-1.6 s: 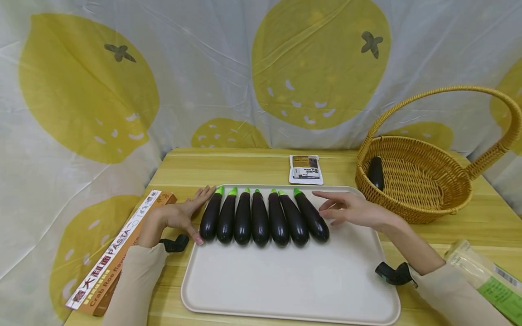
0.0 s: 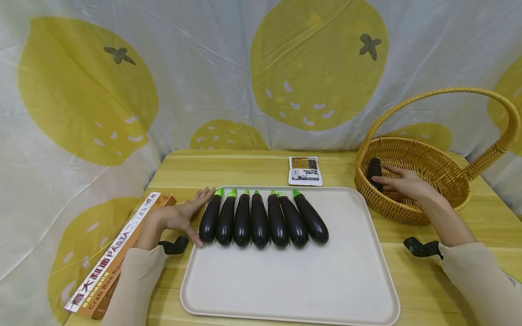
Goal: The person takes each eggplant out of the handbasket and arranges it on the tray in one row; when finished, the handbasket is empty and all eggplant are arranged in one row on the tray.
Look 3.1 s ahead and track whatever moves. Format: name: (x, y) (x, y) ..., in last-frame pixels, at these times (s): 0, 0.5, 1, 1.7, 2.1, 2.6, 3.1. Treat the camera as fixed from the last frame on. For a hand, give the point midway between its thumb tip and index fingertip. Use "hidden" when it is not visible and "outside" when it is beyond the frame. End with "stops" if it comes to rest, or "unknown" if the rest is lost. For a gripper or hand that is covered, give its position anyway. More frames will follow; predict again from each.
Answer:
dark purple eggplant: (374, 173) (376, 173) (392, 171) (377, 207) (336, 212) (330, 215) (332, 216)
right hand: (376, 170) (377, 171) (395, 168) (377, 197) (333, 205) (329, 210) (331, 212)

